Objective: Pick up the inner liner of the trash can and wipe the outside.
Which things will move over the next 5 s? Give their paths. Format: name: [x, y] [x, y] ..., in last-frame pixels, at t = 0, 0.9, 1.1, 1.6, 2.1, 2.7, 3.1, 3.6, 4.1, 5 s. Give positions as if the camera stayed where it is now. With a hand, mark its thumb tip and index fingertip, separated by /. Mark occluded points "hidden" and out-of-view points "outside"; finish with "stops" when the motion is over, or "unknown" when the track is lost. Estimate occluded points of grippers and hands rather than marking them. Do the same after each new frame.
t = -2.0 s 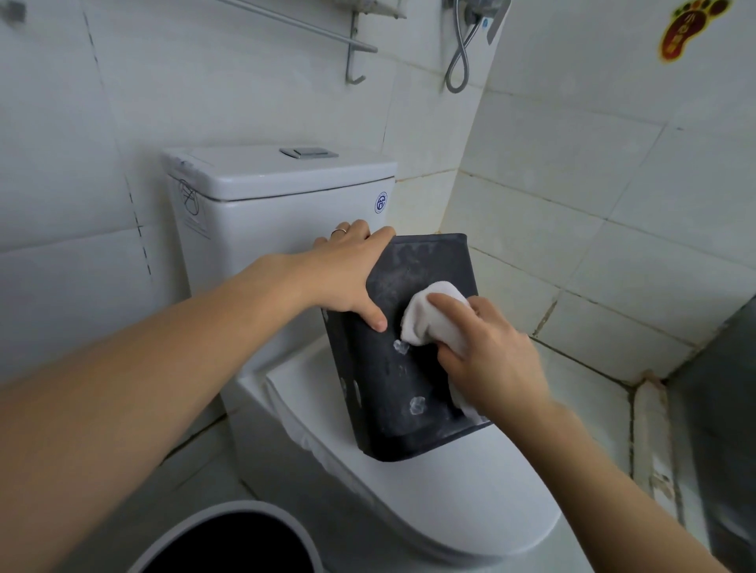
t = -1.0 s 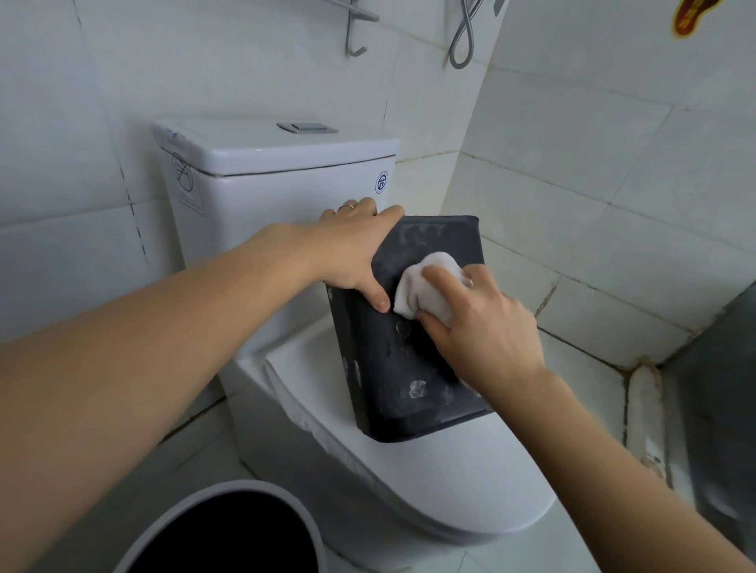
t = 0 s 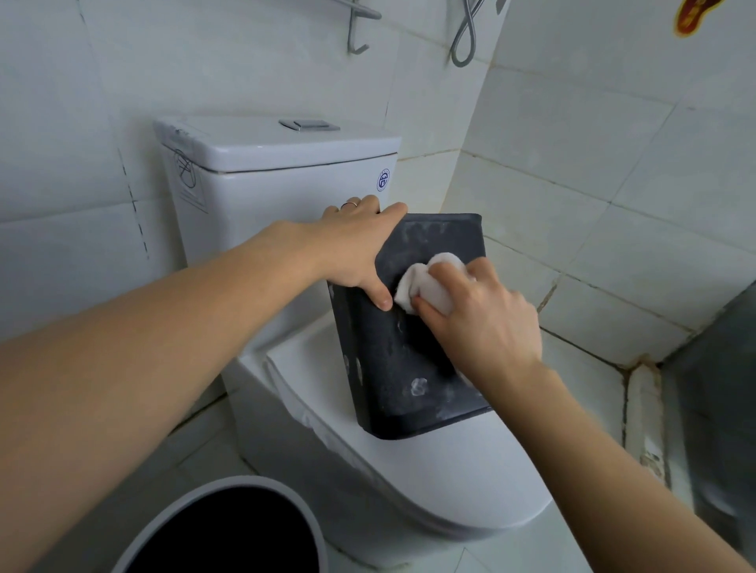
black rectangular trash can liner: [405, 326] [407, 320] [408, 320] [408, 319] [409, 320] [406, 319] [412, 321] [417, 321] [420, 323] [397, 323]
white towel: [429, 288] [436, 329] [435, 328] [433, 329] [435, 332] [432, 329] [429, 355] [419, 371] [428, 368] [476, 345]
left hand: [392, 311]/[396, 228] [396, 319]/[404, 225] [400, 325]/[413, 216] [399, 324]/[407, 217] [398, 323]/[408, 216] [397, 325]/[404, 219] [401, 328]/[411, 218] [402, 326]/[416, 218] [402, 328]/[416, 217] [365, 262]/[384, 234]
right hand: [422, 289]/[444, 277] [429, 340]/[448, 329] [430, 342]/[448, 328] [432, 336]/[451, 327] [439, 347]/[458, 335] [432, 343]/[454, 331] [435, 368]/[455, 355] [430, 388]/[444, 376] [441, 388]/[450, 368] [468, 344]/[479, 336]

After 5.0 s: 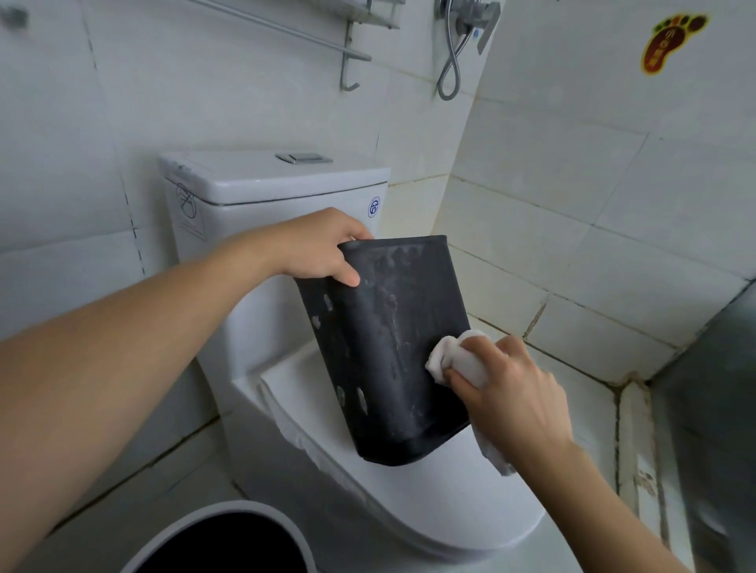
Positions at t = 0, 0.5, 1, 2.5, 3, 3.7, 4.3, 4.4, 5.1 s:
black rectangular trash can liner: [386, 345] [377, 336] [398, 330] [400, 336] stops
white towel: [462, 366] [477, 320] [492, 318] [473, 305] [478, 269] [474, 308] [480, 319] [483, 299] [481, 273]
left hand: [356, 288]/[373, 261] [443, 250]/[436, 221] [425, 221]/[442, 219] [442, 224]/[460, 237] [451, 225]/[470, 239] [435, 222]/[442, 237] [437, 222]/[444, 237] [442, 224]/[449, 238] [448, 238]/[468, 237]
right hand: [454, 365]/[464, 357] [454, 305]/[466, 281] [476, 302]/[486, 285] [467, 302]/[487, 300] [476, 263]/[495, 262] [470, 305]/[486, 299] [472, 315]/[489, 312] [479, 293]/[493, 288] [474, 269]/[488, 262]

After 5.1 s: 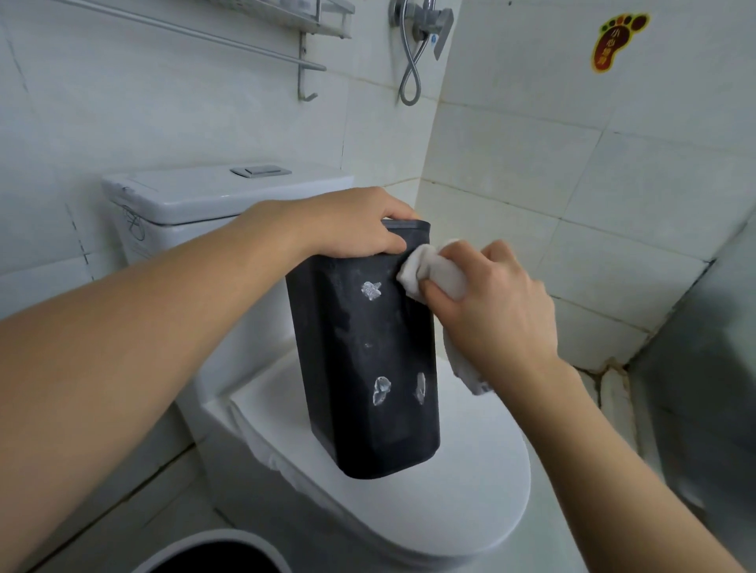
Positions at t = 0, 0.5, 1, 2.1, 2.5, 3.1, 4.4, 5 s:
black rectangular trash can liner: [366, 346] [368, 349] [366, 339] [364, 329] [362, 327] stops
white towel: [437, 278] [436, 289] [442, 332] [431, 331] [429, 374] [423, 378] [448, 340] [449, 326]
left hand: [403, 244]/[424, 242] [405, 246]/[427, 241] [403, 231]/[409, 222] [395, 315]/[385, 218] [395, 313]/[385, 222] [390, 309]/[378, 218] [394, 314]/[382, 223] [397, 306]/[385, 215]
right hand: [430, 274]/[444, 265] [431, 289]/[445, 274] [431, 335]/[447, 326] [424, 327]/[437, 319] [426, 377]/[440, 365] [416, 385]/[437, 372] [433, 340]/[458, 328] [433, 322]/[456, 318]

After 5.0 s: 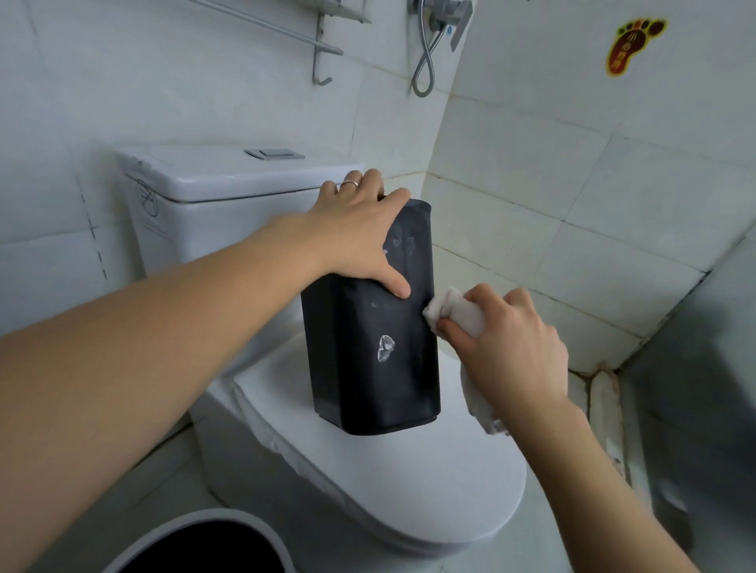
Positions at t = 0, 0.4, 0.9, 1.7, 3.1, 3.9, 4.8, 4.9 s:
white towel: [461, 319] [461, 326] [441, 347] [434, 352] [444, 323] [442, 350] [437, 333] [433, 349]
left hand: [410, 297]/[401, 205] [377, 303]/[368, 185] [402, 300]/[380, 207] [405, 305]/[380, 214] [407, 298]/[392, 211] [402, 298]/[405, 215] [392, 297]/[392, 215] [389, 295]/[391, 212]
right hand: [445, 314]/[467, 311] [444, 320]/[463, 313] [431, 350]/[452, 341] [434, 373]/[454, 364] [439, 319]/[458, 317] [444, 351]/[461, 343] [431, 338]/[451, 332] [431, 356]/[448, 354]

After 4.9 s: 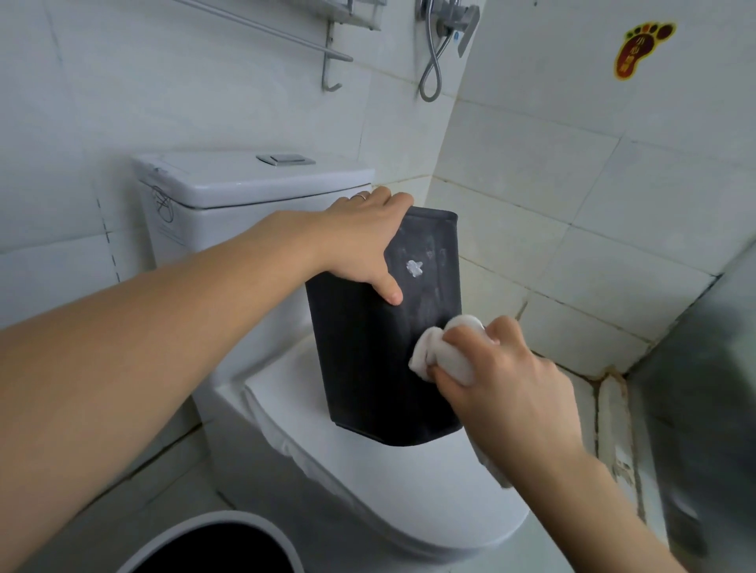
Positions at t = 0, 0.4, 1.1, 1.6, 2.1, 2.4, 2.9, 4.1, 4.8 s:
black rectangular trash can liner: [385, 325] [385, 323] [398, 329] [393, 325] [394, 343] [395, 346] stops
white towel: [445, 354] [469, 314] [454, 327] [481, 307] [462, 272] [465, 265] [461, 274] [466, 285] [465, 268]
left hand: [401, 300]/[403, 217] [400, 302]/[396, 220] [417, 310]/[419, 227] [403, 258]/[425, 207] [408, 269]/[439, 218] [414, 275]/[448, 222] [413, 273]/[447, 221] [398, 288]/[440, 220] [404, 293]/[451, 223]
right hand: [443, 361]/[460, 359] [466, 307]/[478, 304] [455, 321]/[471, 317] [473, 299]/[483, 293] [453, 262]/[471, 263] [458, 258]/[470, 253] [455, 265]/[468, 260] [465, 279]/[479, 274] [465, 259]/[477, 254]

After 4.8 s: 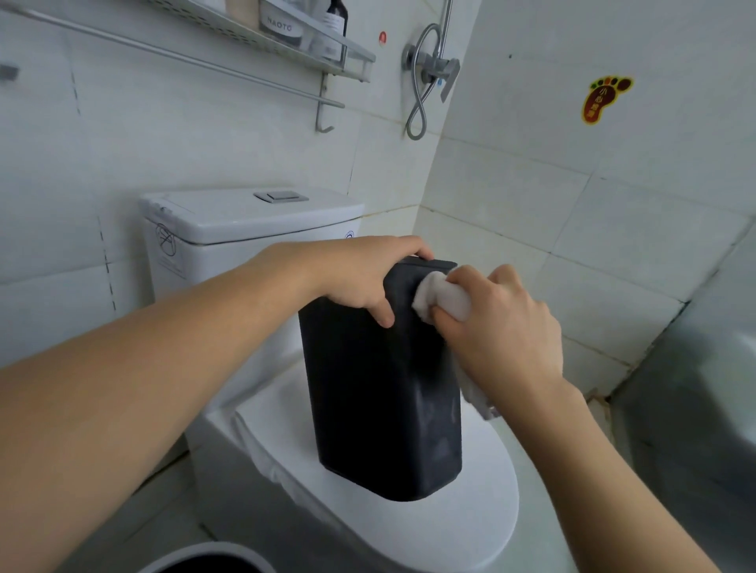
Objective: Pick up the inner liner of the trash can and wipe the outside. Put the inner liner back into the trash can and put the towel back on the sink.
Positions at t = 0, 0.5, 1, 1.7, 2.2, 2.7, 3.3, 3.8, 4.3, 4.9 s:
black rectangular trash can liner: [382, 376] [382, 378] [382, 377] [379, 376] [378, 378] [378, 380] [286, 423] [70, 562] outside outside
white towel: [444, 301] [439, 293] [462, 296] [435, 302] [432, 300] [436, 318] [379, 407] [229, 513] [137, 498] [147, 551]
left hand: [390, 324]/[431, 260] [388, 326]/[433, 263] [392, 324]/[427, 267] [380, 323]/[423, 259] [381, 324]/[425, 261] [378, 328]/[420, 262] [281, 383]/[334, 280] [78, 515]/[162, 360] [10, 496]/[69, 383] outside/[70, 503]
right hand: [443, 294]/[455, 289] [435, 285]/[445, 279] [442, 283]/[457, 259] [429, 293]/[439, 283] [426, 293]/[434, 283] [424, 313]/[440, 300] [357, 398]/[375, 362] [197, 502]/[228, 439] [103, 490]/[140, 441] [128, 539]/[158, 503]

